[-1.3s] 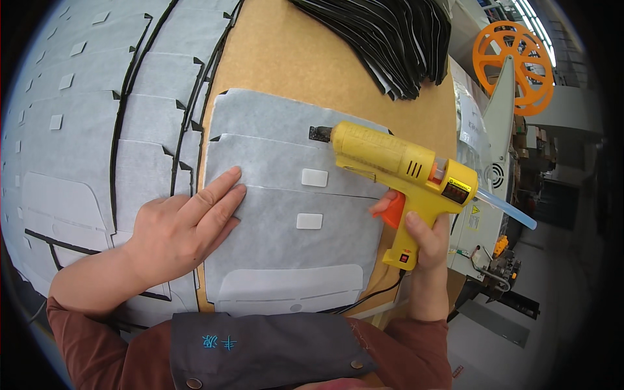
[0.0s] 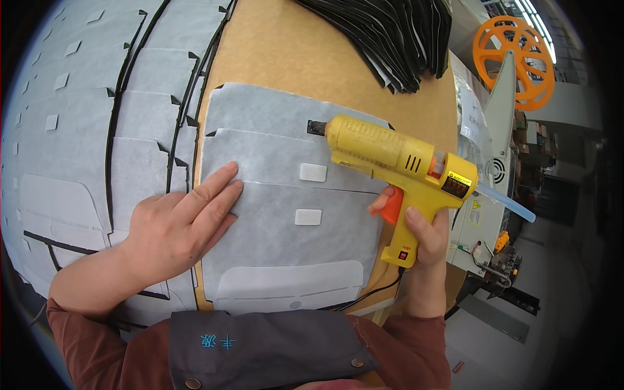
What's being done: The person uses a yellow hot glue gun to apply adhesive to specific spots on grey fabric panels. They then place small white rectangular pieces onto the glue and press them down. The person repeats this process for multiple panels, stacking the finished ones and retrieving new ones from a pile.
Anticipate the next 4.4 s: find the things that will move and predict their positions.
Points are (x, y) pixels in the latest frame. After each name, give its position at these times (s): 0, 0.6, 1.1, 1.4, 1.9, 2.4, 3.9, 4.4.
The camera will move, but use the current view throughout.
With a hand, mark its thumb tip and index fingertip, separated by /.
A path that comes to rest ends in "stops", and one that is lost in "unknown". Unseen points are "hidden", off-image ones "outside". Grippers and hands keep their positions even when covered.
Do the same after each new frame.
yellow hot glue gun: (408, 171) (415, 179) (407, 172) (412, 169) (416, 176) (416, 178) (417, 181) (406, 172)

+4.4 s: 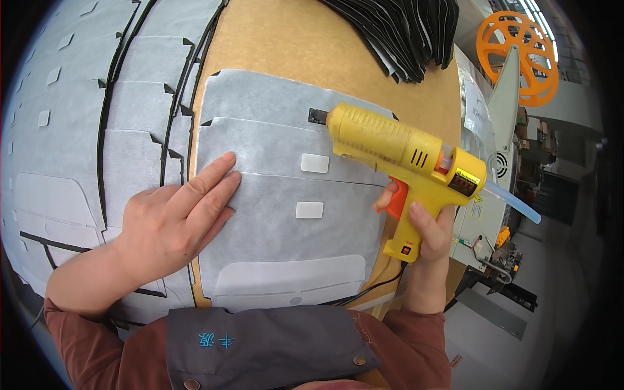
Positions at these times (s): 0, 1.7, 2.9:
yellow hot glue gun: (411, 165) (422, 169) (456, 177)
right hand: (413, 207)/(406, 160) (421, 207)/(415, 166) (465, 205)/(446, 187)

